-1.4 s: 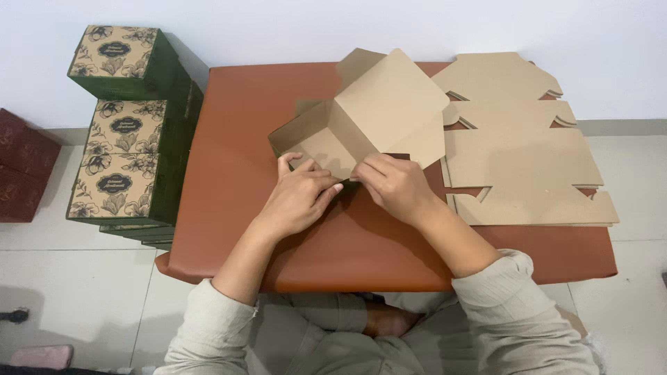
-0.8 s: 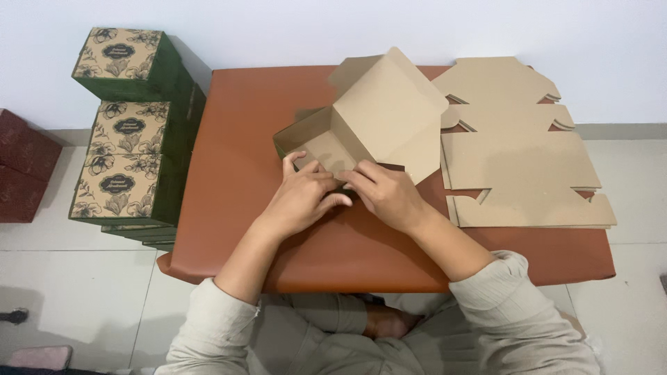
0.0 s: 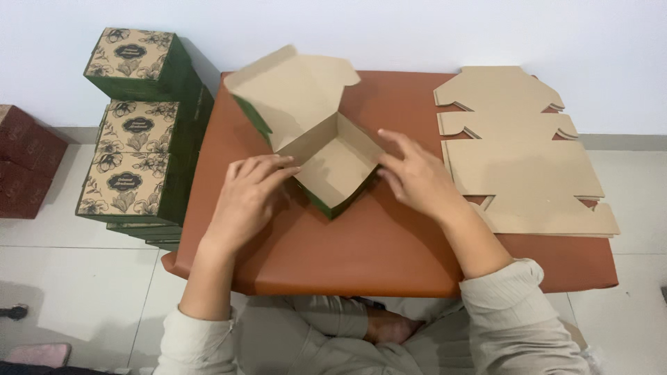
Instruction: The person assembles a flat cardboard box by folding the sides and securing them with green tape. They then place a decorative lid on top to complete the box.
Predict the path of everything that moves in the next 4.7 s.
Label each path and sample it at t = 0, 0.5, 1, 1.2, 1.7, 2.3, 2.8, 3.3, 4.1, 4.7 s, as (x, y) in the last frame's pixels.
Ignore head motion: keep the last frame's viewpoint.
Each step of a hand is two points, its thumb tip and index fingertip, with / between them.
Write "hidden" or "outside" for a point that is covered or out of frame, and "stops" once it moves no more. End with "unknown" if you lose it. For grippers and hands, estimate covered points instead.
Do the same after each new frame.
left hand: (275, 186)/(294, 176) (283, 180)/(286, 170) (300, 186)/(294, 180) (306, 191)/(302, 187) (311, 187)/(300, 186) (314, 190)/(306, 186) (321, 187)/(308, 190) (321, 188)/(314, 186) (306, 183)/(298, 190) (315, 187)/(310, 191)
right hand: (386, 176)/(377, 160) (338, 191)/(338, 186) (341, 189)/(344, 186) (339, 194)/(343, 189) (339, 195)/(343, 189) (340, 196)/(341, 189) (340, 195)/(344, 192) (341, 193)/(345, 189) (339, 193)/(342, 189) (337, 206)/(338, 183)

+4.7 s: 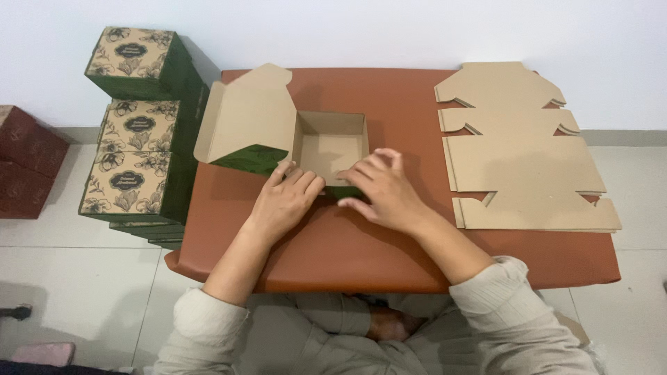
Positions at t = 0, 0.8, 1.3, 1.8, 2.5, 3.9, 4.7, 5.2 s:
green and kraft floral cardboard box: (318, 148) (330, 152) (334, 165) (335, 183) (337, 196) (346, 191) stops
left hand: (317, 184)/(312, 189) (301, 105)/(255, 79) (289, 124)/(281, 96) (294, 155)/(290, 133) (295, 219)/(303, 190) (315, 226)/(318, 216) (311, 227)/(314, 227) (310, 227)/(315, 228)
right hand: (339, 203)/(340, 180) (393, 77)/(400, 72) (369, 105)/(374, 92) (383, 162)/(384, 138) (382, 215)/(382, 189) (386, 220)/(380, 213) (390, 218)/(384, 220) (391, 220)/(383, 221)

